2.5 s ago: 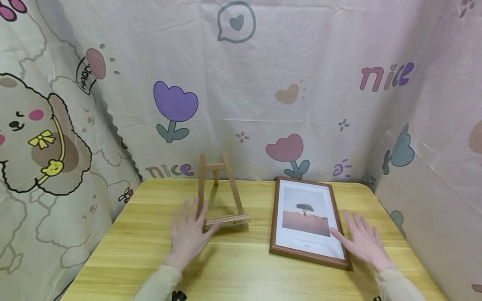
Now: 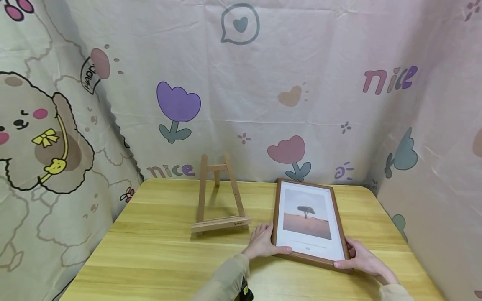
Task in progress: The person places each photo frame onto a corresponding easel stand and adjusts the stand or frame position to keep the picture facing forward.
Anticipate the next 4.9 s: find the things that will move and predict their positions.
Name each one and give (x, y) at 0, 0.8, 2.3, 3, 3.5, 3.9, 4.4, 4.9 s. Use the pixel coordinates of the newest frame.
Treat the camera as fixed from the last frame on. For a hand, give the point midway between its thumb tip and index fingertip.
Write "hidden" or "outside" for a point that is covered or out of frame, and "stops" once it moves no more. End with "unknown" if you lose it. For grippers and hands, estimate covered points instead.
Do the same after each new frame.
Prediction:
wooden photo frame with tree picture: (308, 222) (308, 221) (308, 218) (308, 215) (307, 209) (307, 205) (307, 201) (304, 196)
left hand: (277, 238) (278, 238) (277, 238) (278, 236) (275, 233) (275, 231) (274, 228) (271, 223)
right hand: (335, 253) (338, 253) (339, 250) (339, 248) (338, 245) (337, 243) (335, 238) (333, 234)

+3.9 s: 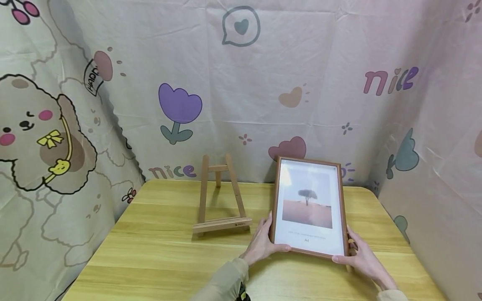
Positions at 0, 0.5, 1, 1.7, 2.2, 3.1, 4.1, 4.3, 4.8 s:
wooden photo frame with tree picture: (308, 206) (307, 202) (305, 197) (300, 189) (293, 182) (270, 172) (240, 166) (233, 166) (222, 167)
left hand: (276, 232) (275, 229) (272, 224) (266, 219) (259, 214) (236, 208) (206, 205) (201, 205) (190, 205)
right hand: (338, 244) (336, 239) (334, 235) (328, 227) (320, 220) (298, 207) (269, 199) (263, 198) (252, 197)

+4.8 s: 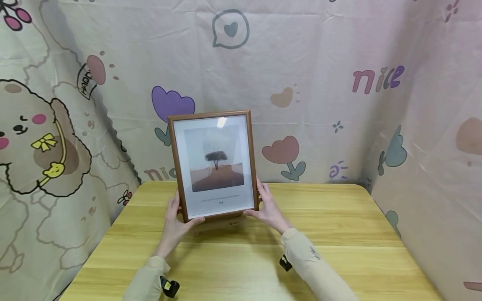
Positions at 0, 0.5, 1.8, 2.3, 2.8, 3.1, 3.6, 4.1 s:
right hand: (245, 196) (240, 198) (239, 201) (239, 202) (239, 202) (239, 202) (240, 202) (239, 206)

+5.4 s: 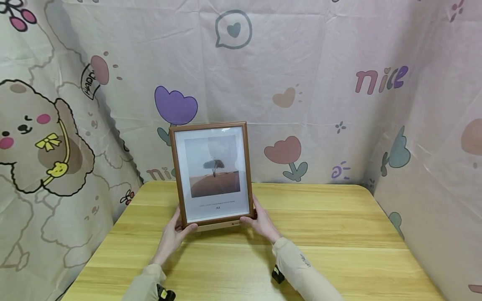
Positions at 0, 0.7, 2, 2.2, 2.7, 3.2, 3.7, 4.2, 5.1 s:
wooden photo frame with tree picture: (213, 175) (214, 175) (216, 175) (217, 175) (221, 174) (226, 174) (231, 174) (236, 173) (246, 172)
small wooden easel stand: (219, 226) (219, 226) (221, 226) (222, 226) (225, 226) (229, 225) (233, 225) (238, 224) (246, 223)
left hand: (181, 216) (181, 216) (183, 215) (184, 215) (188, 215) (193, 213) (198, 213) (203, 212) (212, 209)
right hand: (241, 206) (241, 205) (244, 206) (245, 206) (249, 207) (253, 206) (258, 207) (263, 208) (272, 208)

